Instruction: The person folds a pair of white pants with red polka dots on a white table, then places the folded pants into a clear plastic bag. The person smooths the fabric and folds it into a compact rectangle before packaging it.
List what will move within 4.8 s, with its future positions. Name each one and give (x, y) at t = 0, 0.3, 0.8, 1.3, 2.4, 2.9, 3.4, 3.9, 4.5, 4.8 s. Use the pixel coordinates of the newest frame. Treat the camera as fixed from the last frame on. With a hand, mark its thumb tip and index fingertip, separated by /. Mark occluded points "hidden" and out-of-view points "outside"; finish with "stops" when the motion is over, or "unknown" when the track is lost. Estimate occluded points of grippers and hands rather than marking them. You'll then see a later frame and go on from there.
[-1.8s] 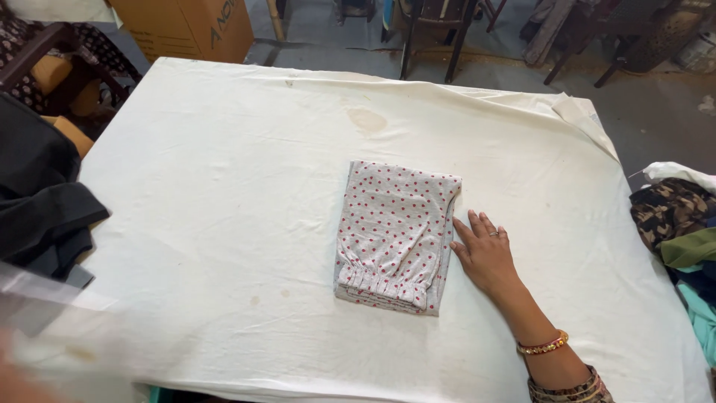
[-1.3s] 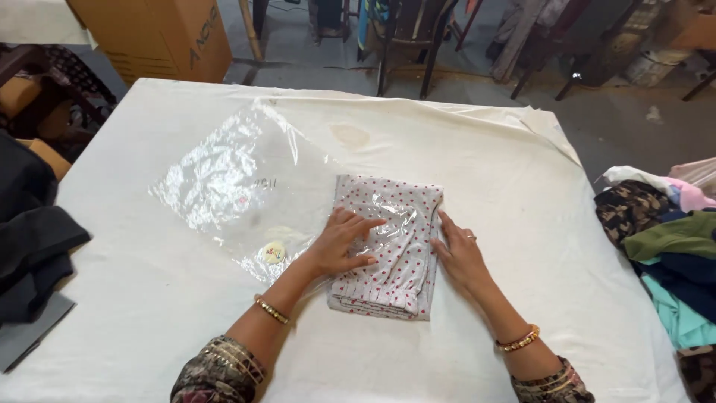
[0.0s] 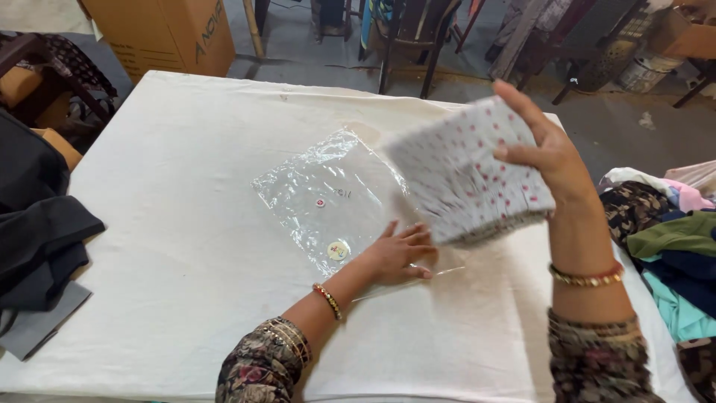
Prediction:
white pants with red polka dots: (470, 174) (354, 229) (371, 232) (365, 221) (460, 232) (488, 322) (490, 331) (492, 333) (487, 332) (486, 325)
clear plastic bag: (341, 213) (349, 225) (353, 244) (353, 244) (364, 223) (369, 232) stops
left hand: (430, 278)/(433, 249) (416, 323)/(428, 294) (337, 272)/(370, 259) (377, 257)/(385, 253) (385, 274)/(402, 232) (402, 291)/(406, 271) (400, 286)/(407, 270) (400, 311)/(421, 272) (405, 250)/(443, 202) (412, 230)/(425, 205)
right hand: (494, 161)/(494, 95) (406, 222)/(398, 187) (422, 231)/(414, 198) (394, 233)/(382, 213) (481, 245)/(473, 223) (540, 354)/(497, 316) (546, 367)/(500, 325) (542, 366)/(502, 323) stops

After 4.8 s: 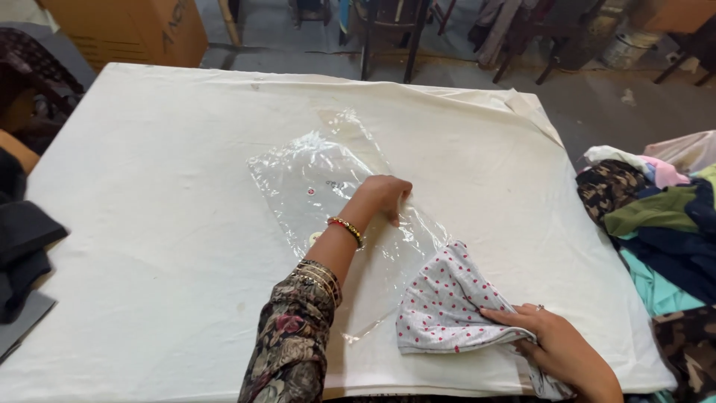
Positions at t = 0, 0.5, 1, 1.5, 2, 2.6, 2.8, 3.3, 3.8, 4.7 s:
white pants with red polka dots: (464, 311) (509, 277) (508, 297) (505, 287) (407, 200) (423, 202) (424, 206) (442, 195) (427, 236) (413, 211)
clear plastic bag: (349, 222) (380, 172) (309, 256) (309, 232) (347, 214) (356, 208) (357, 209) (353, 203) (335, 176) (332, 153)
left hand: (391, 220)/(403, 194) (373, 128)/(369, 126) (251, 297)/(253, 298) (345, 260)/(341, 219) (393, 239)/(401, 212) (417, 261)/(430, 239) (405, 259)/(429, 246) (391, 234)/(406, 233) (374, 223)/(407, 196) (379, 224)/(422, 195)
right hand: (515, 349)/(480, 306) (573, 326)/(545, 275) (565, 321)/(540, 278) (562, 310)/(536, 263) (464, 214)/(445, 180) (449, 226)/(439, 197) (453, 229)/(440, 203) (468, 217)/(456, 195) (471, 246)/(441, 228) (435, 234)/(417, 212)

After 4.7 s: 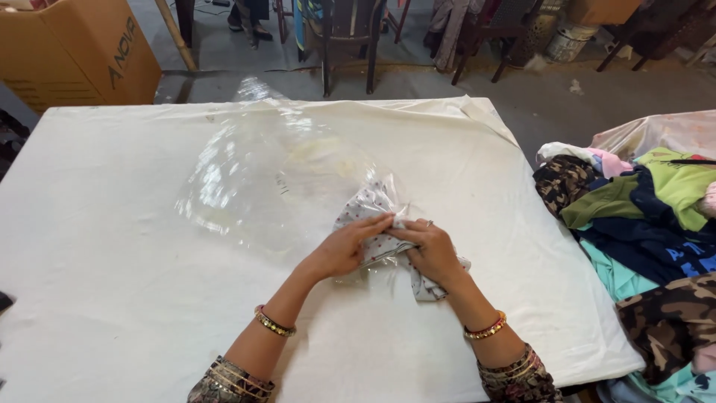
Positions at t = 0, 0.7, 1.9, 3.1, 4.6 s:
white pants with red polka dots: (386, 229) (372, 236) (379, 248) (372, 246) (337, 226)
clear plastic bag: (293, 185) (320, 196) (328, 223) (330, 216) (332, 208)
left hand: (354, 248)/(393, 214) (367, 250)/(409, 227) (421, 299)/(433, 288) (418, 294)/(415, 281) (381, 250)/(399, 222)
right hand: (411, 250)/(390, 231) (395, 269)/(388, 226) (432, 256)/(433, 224) (424, 307)/(416, 257) (381, 281)/(386, 258)

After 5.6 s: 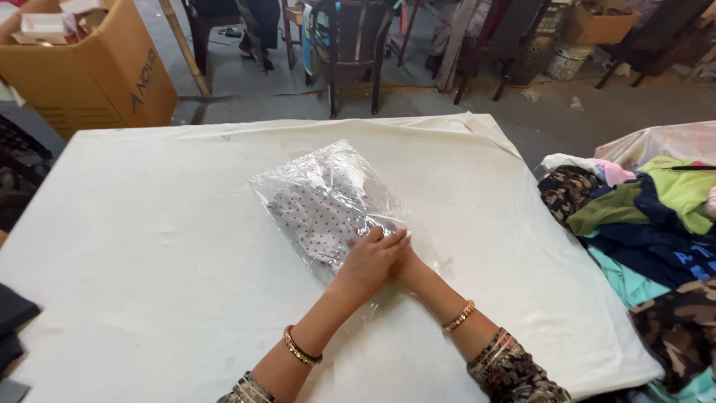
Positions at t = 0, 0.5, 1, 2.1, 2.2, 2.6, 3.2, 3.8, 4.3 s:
white pants with red polka dots: (332, 218) (336, 210) (337, 205) (331, 202) (331, 202) (333, 209) (335, 223) stops
clear plastic bag: (341, 215) (347, 217) (347, 214) (348, 227) (348, 227) (348, 231) (339, 224) stops
left hand: (388, 258)/(406, 234) (365, 272)/(386, 243) (373, 267)/(384, 253) (367, 284)/(365, 249) (348, 297)/(360, 267) (325, 289)/(338, 280) (300, 285)/(296, 287) (342, 297)/(364, 278) (325, 285)/(352, 256)
right hand: (369, 264)/(356, 243) (336, 263)/(321, 237) (295, 241)/(289, 209) (393, 267)/(386, 241) (421, 280)/(413, 268) (435, 238)/(413, 226) (414, 263)/(412, 258) (406, 250)/(420, 260) (383, 274)/(377, 253)

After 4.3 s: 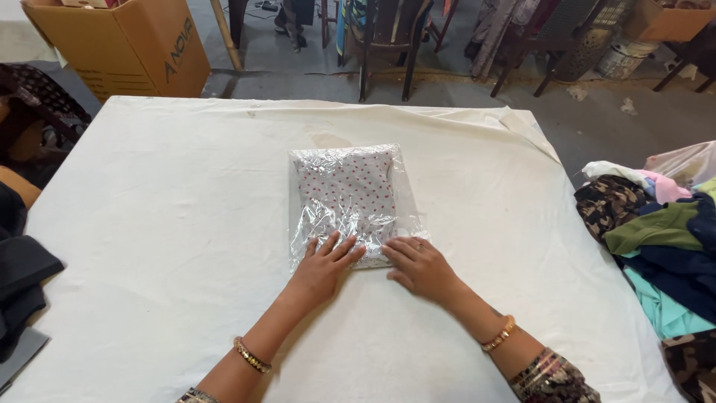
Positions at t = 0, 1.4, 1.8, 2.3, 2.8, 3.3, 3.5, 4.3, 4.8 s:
white pants with red polka dots: (347, 205) (424, 220) (442, 218) (442, 218) (442, 218) (484, 176) (488, 166) (507, 151) (521, 150)
clear plastic bag: (352, 207) (426, 226) (443, 222) (443, 222) (443, 222) (487, 180) (490, 171) (509, 152) (523, 153)
left hand: (332, 272)/(362, 246) (384, 234)/(375, 205) (407, 227)/(397, 197) (452, 249)/(451, 212) (470, 250)/(477, 227) (488, 218)/(497, 200) (490, 214)/(498, 195) (484, 206)/(479, 177) (289, 228)/(271, 204)
right hand: (391, 268)/(387, 246) (509, 213)/(516, 211) (541, 182)/(544, 167) (510, 152)/(514, 141) (529, 147)/(561, 127) (667, 167)/outside (416, 214)/(436, 185) (510, 204)/(516, 171) (534, 225)/(561, 196)

